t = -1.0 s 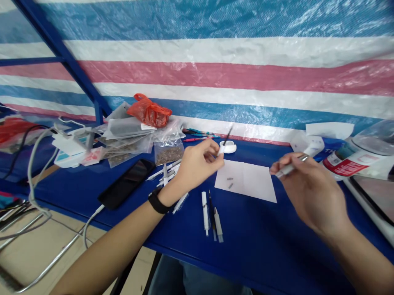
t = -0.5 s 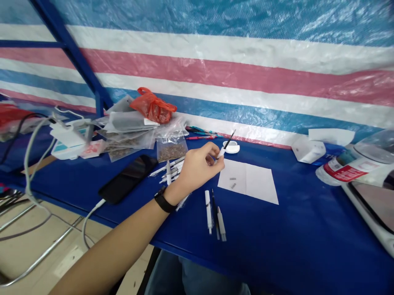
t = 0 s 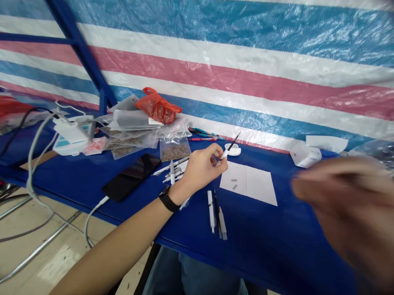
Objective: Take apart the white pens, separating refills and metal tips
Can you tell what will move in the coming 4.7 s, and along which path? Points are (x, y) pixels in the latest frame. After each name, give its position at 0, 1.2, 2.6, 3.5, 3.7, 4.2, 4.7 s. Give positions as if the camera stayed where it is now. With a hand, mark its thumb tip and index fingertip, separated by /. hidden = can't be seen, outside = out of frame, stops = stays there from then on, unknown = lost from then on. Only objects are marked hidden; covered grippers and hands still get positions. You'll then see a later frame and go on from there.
white pen barrel: (223, 155) (230, 166) (256, 196) (256, 199) (254, 198) (249, 187) (245, 177)
black pen refill: (233, 143) (242, 154) (267, 185) (272, 191) (270, 192) hidden hidden
grey pen grip with metal tip: hidden hidden (297, 179) (304, 179) (294, 182) (268, 183) (260, 173)
small metal spring: (233, 180) hidden (275, 177) hidden hidden hidden hidden
left hand: (222, 160)/(220, 160) (228, 171)/(228, 169) (258, 202)/(255, 199) (256, 206)/(255, 202) (256, 203)/(255, 202) (253, 188)/(252, 193) (246, 180)/(245, 179)
right hand: (269, 171)/(266, 166) (252, 172)/(256, 173) (277, 175)/(274, 179) (317, 156)/(290, 172) (291, 164)/(271, 179) (268, 165)/(245, 184) (266, 170)/(258, 171)

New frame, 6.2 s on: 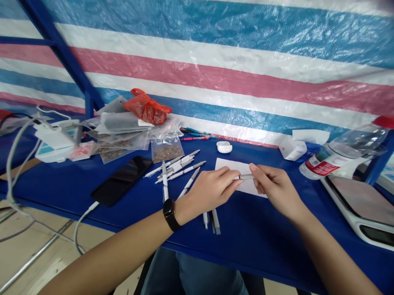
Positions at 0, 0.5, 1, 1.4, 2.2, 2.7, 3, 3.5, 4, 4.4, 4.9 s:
white pen barrel: (236, 178) (238, 179) (187, 161) (170, 176) hidden hidden hidden hidden hidden hidden hidden
grey pen grip with metal tip: (247, 176) (248, 178) (197, 152) (185, 163) hidden hidden hidden hidden hidden hidden hidden
white pen barrel: (206, 220) (206, 220) (206, 220) (206, 220) (206, 220) (205, 196) (211, 194) (231, 175) (235, 186) (235, 185) (216, 158)
black pen refill: hidden hidden (212, 212) (212, 212) (212, 212) (219, 200) (227, 203) (262, 162) (267, 159) (246, 173) (219, 142)
grey pen grip with metal tip: (215, 221) (215, 221) (215, 221) (215, 221) (215, 221) (231, 207) (239, 209) (269, 175) (270, 174) (258, 179) hidden
left hand: (240, 180)/(237, 179) (241, 182)/(236, 179) (189, 164)/(182, 166) (165, 182)/(163, 186) (177, 162)/(180, 159) (198, 204)/(196, 204) (202, 199)/(201, 203) (227, 183)/(223, 186) (231, 193)/(226, 195) (232, 192)/(227, 193) (217, 165)/(213, 168)
right hand: (249, 164)/(259, 189) (247, 163)/(262, 192) (257, 156)/(256, 178) (249, 164)/(249, 185) (216, 213)/(214, 206) (232, 211)/(225, 201) (241, 214)/(240, 214) (251, 172)/(255, 174) (254, 167)/(259, 170) (247, 173)/(244, 168) (233, 174)/(229, 173)

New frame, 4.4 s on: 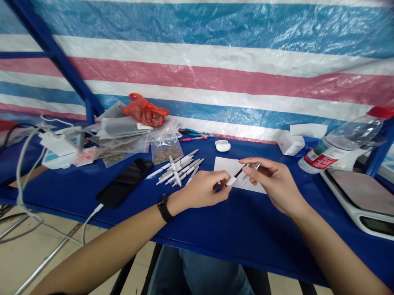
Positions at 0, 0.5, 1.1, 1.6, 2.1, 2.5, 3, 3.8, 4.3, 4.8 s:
white pen barrel: (231, 182) (212, 157) (221, 170) (234, 189) (233, 189) (233, 186) (234, 191) (233, 182) (224, 172) (222, 166)
black pen refill: (241, 170) (214, 141) (226, 154) (242, 175) (241, 176) (238, 173) (245, 178) hidden hidden hidden
grey pen grip with metal tip: (249, 175) hidden hidden (261, 164) (260, 165) (259, 168) (263, 165) (247, 174) (240, 162) (235, 154)
small metal spring: (225, 174) (225, 174) (236, 170) (250, 164) (247, 165) (242, 165) hidden hidden hidden hidden
left hand: (229, 189)/(224, 190) (214, 163)/(210, 167) (221, 177)/(216, 180) (234, 198)/(229, 198) (234, 198)/(229, 198) (234, 195)/(227, 196) (234, 199)/(230, 201) (233, 187)/(226, 194) (225, 173)/(222, 180) (221, 169)/(220, 178)
right hand: (241, 169)/(239, 165) (231, 171)/(227, 170) (229, 166)/(231, 168) (249, 161)/(250, 166) (246, 161)/(248, 166) (240, 166)/(242, 170) (269, 139)/(255, 159) (243, 156)/(229, 176) (234, 157)/(232, 156) (236, 154)/(234, 164)

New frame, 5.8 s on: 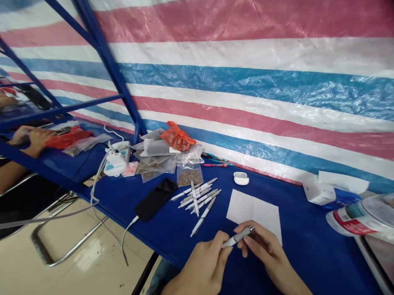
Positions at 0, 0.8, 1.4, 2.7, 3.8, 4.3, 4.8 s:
white pen barrel: (229, 243) (216, 251) hidden hidden hidden hidden hidden
grey pen grip with metal tip: (244, 234) (230, 245) hidden hidden hidden hidden hidden
white pen: (195, 198) (195, 198) (192, 190) hidden hidden hidden hidden
left hand: (226, 247)/(229, 256) (217, 252)/(214, 272) (189, 198)/(188, 200) (200, 213)/(200, 196) (206, 205)/(205, 188) (197, 210)/(197, 194) (201, 225)/(203, 219)
right hand: (245, 233)/(236, 238) (224, 231)/(229, 256) (225, 225)/(225, 247) (227, 244)/(228, 262) stops

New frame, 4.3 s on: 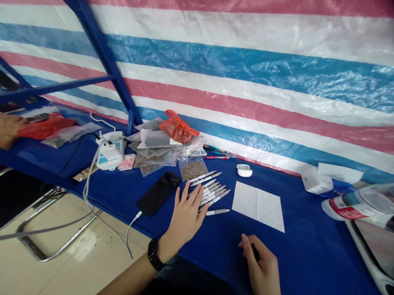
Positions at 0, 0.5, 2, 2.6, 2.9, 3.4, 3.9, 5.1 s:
white pen barrel: (213, 212) (216, 213) (257, 239) (255, 209) (253, 210) (253, 209) (251, 211) (239, 198)
grey pen grip with metal tip: (223, 211) (224, 211) (276, 241) (268, 208) (267, 209) (265, 205) (284, 201) (260, 205)
black pen refill: hidden hidden hidden hidden hidden hidden (265, 207) (247, 190)
left hand: (206, 203)/(204, 187) (212, 219)/(213, 213) (275, 256)/(258, 248) (262, 212)/(255, 215) (260, 213)/(254, 218) (260, 210)/(255, 216) (260, 211)/(257, 220) (247, 197)/(246, 202)
right hand: (241, 236)/(240, 253) (240, 236)/(239, 253) (268, 238)/(260, 241) (269, 207)/(265, 192) (264, 209)/(262, 198) (262, 208)/(260, 192) (283, 199)/(285, 190) (255, 197)/(255, 197)

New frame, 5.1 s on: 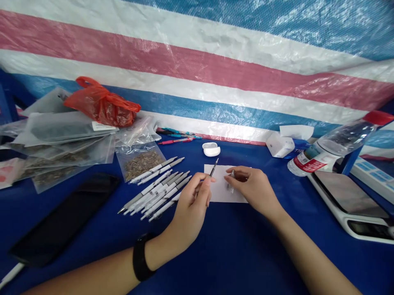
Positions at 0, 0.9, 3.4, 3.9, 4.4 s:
white pen barrel: (206, 182) (205, 192) (196, 232) stops
grey pen grip with metal tip: (231, 182) (266, 182) (221, 236) stops
black pen refill: (214, 168) (254, 185) (211, 236) stops
white pen: hidden hidden (173, 216) (182, 200) (193, 199)
left hand: (213, 176)/(214, 184) (216, 195)/(213, 201) unknown
right hand: (225, 175)/(225, 175) (256, 168)/(259, 175) (255, 183)/(252, 181) (234, 190)/(237, 196) (230, 184)/(233, 195)

